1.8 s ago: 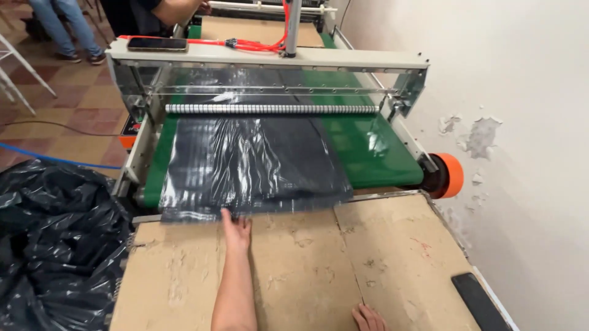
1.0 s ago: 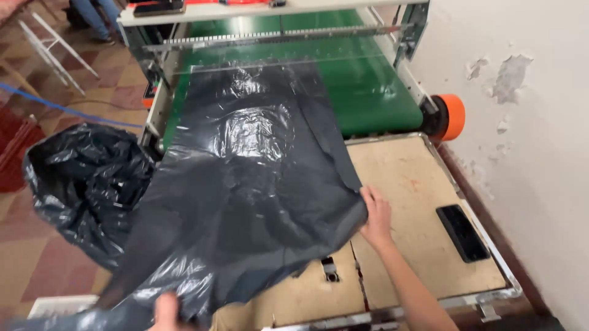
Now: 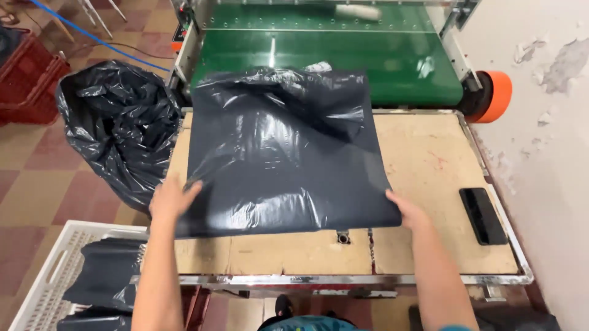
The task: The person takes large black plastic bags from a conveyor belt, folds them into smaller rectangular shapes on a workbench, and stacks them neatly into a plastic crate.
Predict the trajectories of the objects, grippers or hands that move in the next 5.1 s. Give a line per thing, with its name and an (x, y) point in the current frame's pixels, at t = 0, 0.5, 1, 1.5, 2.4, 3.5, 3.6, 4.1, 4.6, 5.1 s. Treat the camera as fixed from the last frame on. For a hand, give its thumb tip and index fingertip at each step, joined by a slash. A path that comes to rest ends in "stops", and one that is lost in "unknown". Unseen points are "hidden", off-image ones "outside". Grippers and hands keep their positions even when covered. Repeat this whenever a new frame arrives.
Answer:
black plastic bag: (283, 156) (284, 159) (285, 185) (292, 169) (292, 192) (287, 203) (286, 205) (285, 208) (291, 203) (285, 194)
left hand: (203, 182)/(177, 174) (187, 219)/(183, 225) (227, 214)/(221, 213) (306, 167)/(302, 151) (256, 162)/(253, 146) (251, 169)/(246, 155) (286, 188)/(283, 168) (278, 172)/(273, 152) (214, 146)/(207, 142) (196, 214)/(202, 209)
right hand: (380, 188)/(383, 191) (382, 209)/(391, 205) (336, 234)/(342, 220) (334, 158)/(336, 138) (373, 143)/(374, 133) (323, 174)/(316, 162) (283, 197)/(281, 175) (297, 168)/(299, 152) (362, 142)/(361, 136) (387, 210)/(381, 202)

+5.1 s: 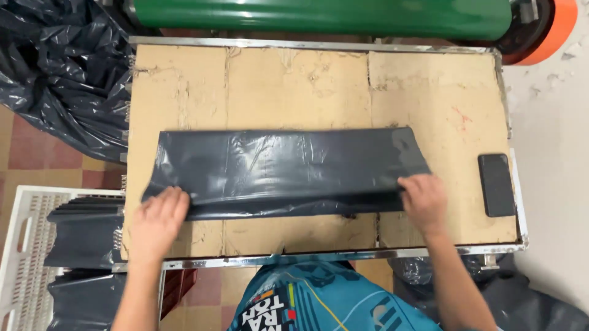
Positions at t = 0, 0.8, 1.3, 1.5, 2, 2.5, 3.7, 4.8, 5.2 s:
black plastic bag: (287, 173) (288, 180) (291, 181) (290, 179) (290, 182) (309, 199) (334, 190) (348, 192) (255, 263)
left hand: (179, 205)/(186, 196) (273, 206)/(263, 175) (302, 179)/(295, 148) (230, 168)/(210, 142) (228, 232)/(230, 232) (275, 170)/(280, 191) (280, 183)/(272, 188) (346, 174)/(343, 164) (209, 319)/(196, 316)
right hand: (403, 187)/(399, 179) (300, 200)/(309, 168) (306, 165)/(309, 140) (364, 154)/(382, 133) (257, 238)/(250, 211) (324, 226)/(328, 222) (319, 147)/(323, 129) (393, 181)/(412, 158) (271, 208)/(275, 179)

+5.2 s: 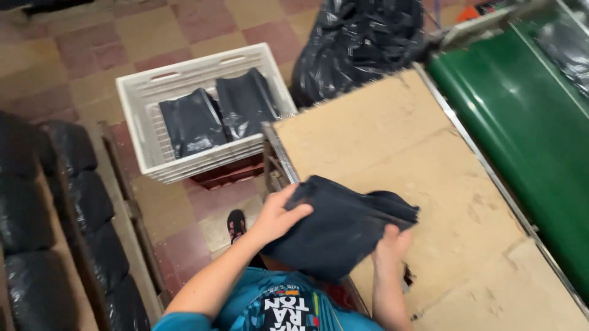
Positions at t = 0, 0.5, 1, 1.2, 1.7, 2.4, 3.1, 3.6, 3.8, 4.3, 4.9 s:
black plastic bag: (336, 225) (171, 106) (179, 105) (188, 116) (184, 109) (188, 114) (197, 117) stops
left hand: (314, 206)/(310, 196) (132, 81)/(122, 77) (150, 89)/(143, 96) (166, 100)/(159, 106) (185, 125)/(181, 101) (182, 150)/(181, 121) (188, 146)/(189, 131) (212, 161)/(209, 156) (236, 150)/(236, 144) (311, 230)/(317, 223) (344, 212)/(346, 202)
right hand: (386, 217)/(401, 209) (218, 133)/(217, 125) (215, 122)/(219, 120) (219, 133)/(226, 130) (203, 127)/(191, 109) (201, 110)/(194, 99) (178, 137)/(184, 121) (230, 141)/(241, 126) (276, 160)/(288, 146) (428, 267)/(459, 277) (421, 276)/(451, 287)

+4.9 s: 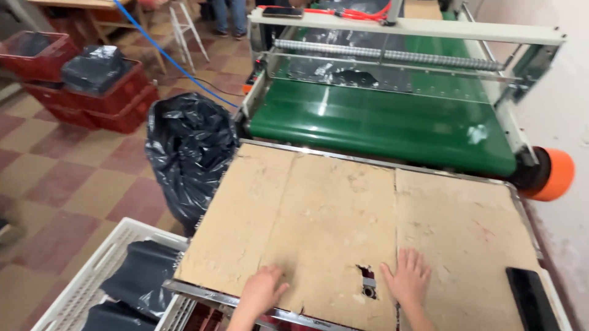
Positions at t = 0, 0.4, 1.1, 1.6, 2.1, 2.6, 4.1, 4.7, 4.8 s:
black plastic bag: (350, 57) (350, 57) (350, 57) (350, 57) (350, 57) (350, 57) (339, 228) (329, 184) (327, 185)
left hand: (287, 285)/(283, 276) (282, 235)/(276, 221) (276, 239)/(272, 226) (274, 242)/(271, 229) (280, 234)/(275, 224) (313, 166)/(312, 171) unknown
right hand: (382, 264)/(404, 249) (383, 263)/(406, 246) (385, 265)/(406, 247) (384, 266)/(405, 247) (385, 267)/(403, 249) (378, 268)/(400, 250) outside (421, 249)/(427, 251) (418, 258)/(425, 256)

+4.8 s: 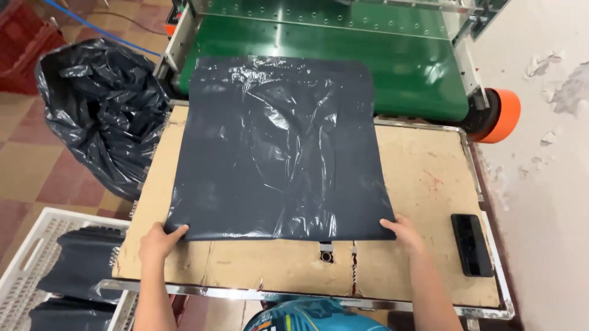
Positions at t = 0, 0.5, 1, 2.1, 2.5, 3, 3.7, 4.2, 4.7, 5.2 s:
black plastic bag: (279, 152) (280, 147) (284, 148) (290, 156) (287, 152) (282, 156) (268, 184) (274, 182) (282, 157) (276, 146)
left hand: (186, 226)/(164, 227) (179, 211)/(165, 215) (178, 212)/(171, 216) (178, 220)/(172, 222) (179, 216)/(172, 218) (184, 219)/(173, 221) (156, 264)/(151, 260) (201, 204)/(190, 205) (281, 164)/(266, 145) (289, 157)/(285, 139)
right hand: (376, 216)/(382, 211) (384, 216)/(394, 215) (359, 227)/(372, 223) (360, 236)/(367, 234) (380, 223)/(384, 223) (367, 229)/(379, 229) (396, 271)/(403, 274) (317, 219)/(330, 199) (346, 130)/(367, 120) (351, 125)/(357, 121)

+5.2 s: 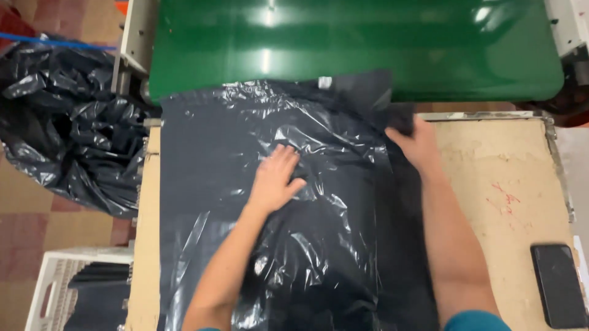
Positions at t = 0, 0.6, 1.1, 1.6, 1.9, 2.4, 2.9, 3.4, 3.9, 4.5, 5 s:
black plastic bag: (285, 211) (294, 242) (295, 237) (294, 250) (287, 246) (297, 248) (294, 232) (295, 256) (292, 259) (297, 262) (299, 257)
left hand: (303, 183)/(295, 156) (147, 210)/(144, 197) (176, 184)/(167, 192) (161, 188)/(167, 172) (179, 180)/(189, 173) (176, 175)/(176, 171) (151, 175)/(153, 169) (178, 301)/(179, 293) (178, 306)/(179, 302) (231, 297)/(205, 269) (235, 268)/(214, 238)
right hand: (386, 132)/(393, 124) (432, 183)/(417, 180) (411, 134)/(400, 123) (421, 167)/(417, 166) (392, 142)/(406, 148) (414, 148)/(420, 156) (395, 156)/(398, 151) (404, 300)/(393, 279) (393, 307)/(392, 309) (352, 294)/(375, 263) (370, 236)/(392, 211)

